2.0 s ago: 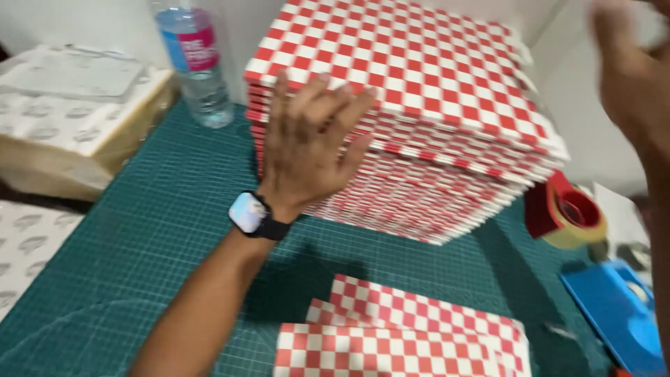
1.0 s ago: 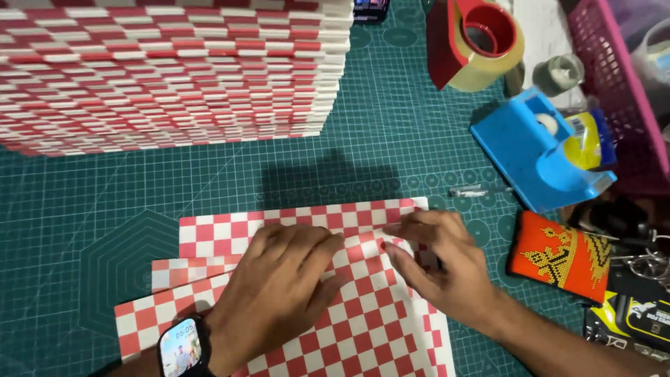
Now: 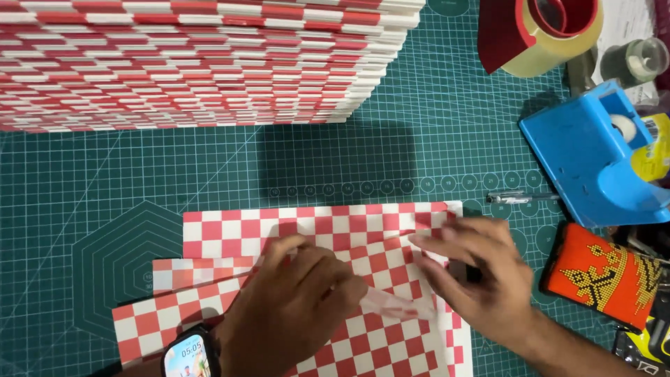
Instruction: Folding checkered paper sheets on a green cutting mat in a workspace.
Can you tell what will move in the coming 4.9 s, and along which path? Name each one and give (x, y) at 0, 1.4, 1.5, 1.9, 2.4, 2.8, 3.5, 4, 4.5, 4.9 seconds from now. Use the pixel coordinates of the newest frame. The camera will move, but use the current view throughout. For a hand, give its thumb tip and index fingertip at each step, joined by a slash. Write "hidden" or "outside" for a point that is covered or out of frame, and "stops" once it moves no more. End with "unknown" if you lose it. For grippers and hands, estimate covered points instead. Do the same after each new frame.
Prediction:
bunch of red-and-white checkered paper sheets: (306, 327) (308, 318) (309, 319) (311, 317) (312, 318) (310, 319) (318, 294) (307, 326) stops
left hand: (348, 271)/(347, 292) (349, 274)/(353, 286) (354, 277)/(357, 284) (352, 279)/(352, 269) (332, 272)/(349, 295) (338, 274)/(349, 295) (329, 279)/(351, 301) (358, 282)/(355, 299) (357, 281)/(355, 297) (357, 279)/(359, 295)
right hand: (427, 267)/(447, 243) (411, 275)/(435, 259) (423, 286)/(451, 275) (418, 288)/(445, 276) (425, 274)/(441, 264) (422, 272)/(437, 254) (439, 296)/(438, 266) (416, 293)/(443, 263) (416, 295)/(444, 264) (410, 270)/(429, 242)

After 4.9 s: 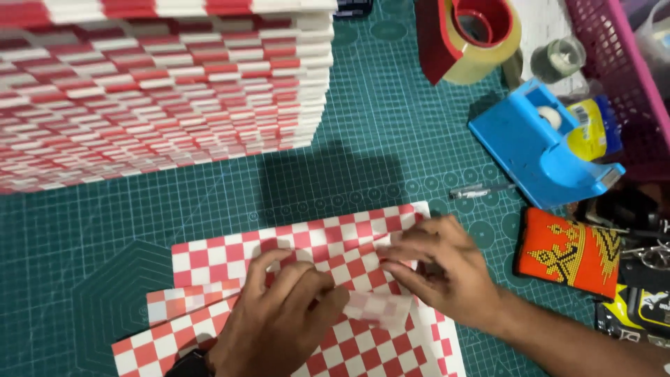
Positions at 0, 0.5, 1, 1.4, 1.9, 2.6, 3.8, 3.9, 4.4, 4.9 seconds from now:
bunch of red-and-white checkered paper sheets: (298, 331) (300, 333) (302, 330) (302, 328) (300, 310) (301, 307) (299, 312) (298, 312) stops
left hand: (332, 282)/(336, 296) (323, 280)/(336, 292) (329, 281)/(336, 292) (322, 282)/(332, 294) (300, 285)/(325, 299) (304, 286)/(326, 294) (320, 278)/(329, 291) (305, 285)/(324, 301) (340, 292)/(330, 296) (320, 283)/(332, 298)
right hand: (385, 270)/(394, 240) (390, 265)/(398, 241) (386, 267)/(397, 246) (386, 267)/(392, 244) (388, 266)/(388, 248) (385, 270)/(388, 252) (394, 277)/(411, 269) (401, 274)/(412, 261) (395, 285)/(413, 274) (389, 280)/(406, 265)

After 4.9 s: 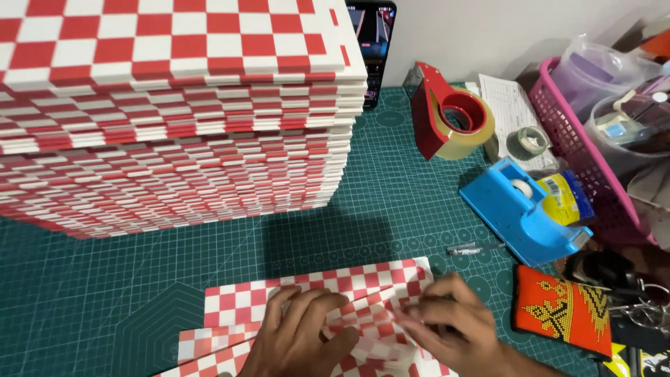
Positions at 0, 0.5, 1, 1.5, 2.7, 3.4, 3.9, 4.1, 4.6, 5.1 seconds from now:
left hand: (334, 323)/(345, 337) (344, 329)/(345, 332) (334, 321)/(340, 338) (332, 320)/(338, 337) (331, 321)/(339, 341) (347, 335)/(346, 334) (365, 360)/(348, 335) (373, 375)/(342, 337) (370, 361)/(343, 335) (346, 326)/(344, 331)
right hand: (395, 324)/(408, 309) (397, 320)/(402, 304) (393, 316)/(398, 301) (393, 315)/(395, 298) (392, 314)/(393, 299) (395, 325)/(402, 312) (395, 321)/(400, 306) (402, 316)/(408, 302) (404, 329)/(415, 328) (401, 328)/(412, 324)

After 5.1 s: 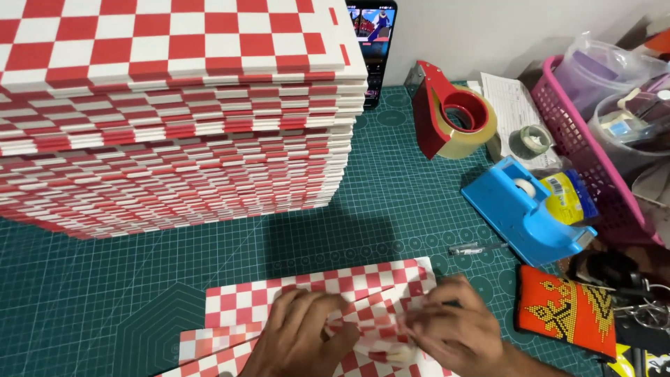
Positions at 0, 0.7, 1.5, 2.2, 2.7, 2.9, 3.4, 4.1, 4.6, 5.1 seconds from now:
bunch of red-and-white checkered paper sheets: (312, 353) (310, 358) (313, 355) (312, 357) (310, 359) (312, 366) (311, 369) (311, 364) stops
left hand: (348, 327)/(346, 332) (337, 329)/(341, 340) (374, 376)/(351, 338) (368, 376)/(346, 340) (342, 337)/(347, 334) (340, 327)/(349, 335) (340, 325)/(348, 338) (339, 353)/(352, 337) (338, 335)/(351, 335) (348, 349)/(348, 342)
right hand: (403, 330)/(415, 325) (402, 313)/(402, 296) (398, 323)/(398, 309) (404, 326)/(409, 311) (409, 324)/(411, 310) (393, 314)/(397, 295) (391, 317)/(397, 299) (394, 328)/(400, 310) (394, 320)/(397, 304) (392, 318)/(393, 301)

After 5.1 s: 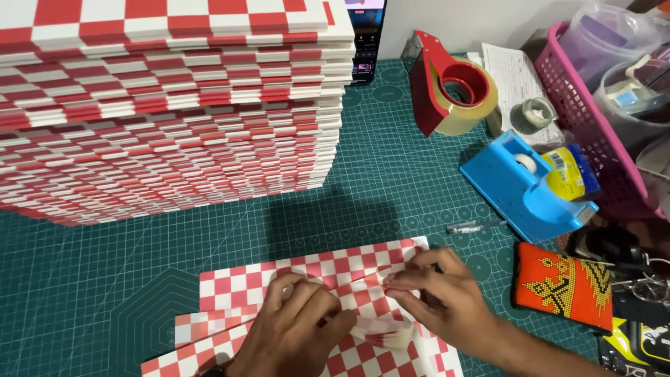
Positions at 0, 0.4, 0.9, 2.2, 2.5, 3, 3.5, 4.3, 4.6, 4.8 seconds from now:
left hand: (345, 329)/(345, 322) (364, 355)/(348, 318) (339, 317)/(343, 319) (337, 320)/(338, 324) (356, 342)/(344, 320) (335, 308)/(340, 320) (337, 306)/(342, 319) (338, 324)/(349, 317) (344, 323)/(345, 319) (339, 320)/(339, 322)
right hand: (390, 297)/(390, 280) (398, 294)/(401, 273) (403, 296)/(407, 283) (396, 291)/(397, 271) (395, 295)/(396, 285) (392, 295)/(394, 281) (393, 299)/(394, 287) (398, 294)/(400, 279) (392, 302)/(397, 288) (402, 306)/(410, 295)

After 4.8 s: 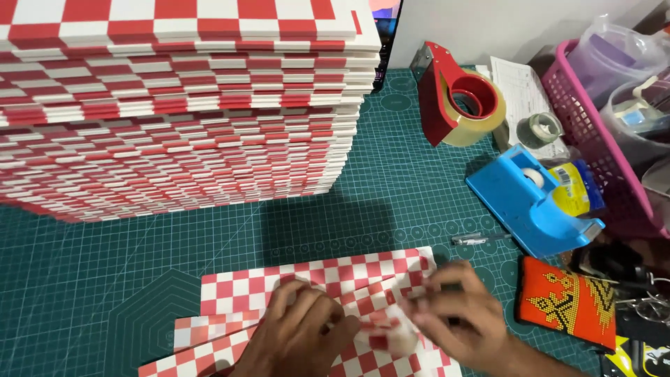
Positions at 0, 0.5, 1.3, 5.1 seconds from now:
bunch of red-and-white checkered paper sheets: (308, 347) (307, 348) (311, 369) hidden
left hand: (343, 328)/(343, 330) (332, 312)/(339, 335) (338, 321)/(353, 329) unknown
right hand: (406, 316)/(415, 305) (394, 304)/(397, 289) (402, 374)/(422, 336) (399, 344)/(387, 332)

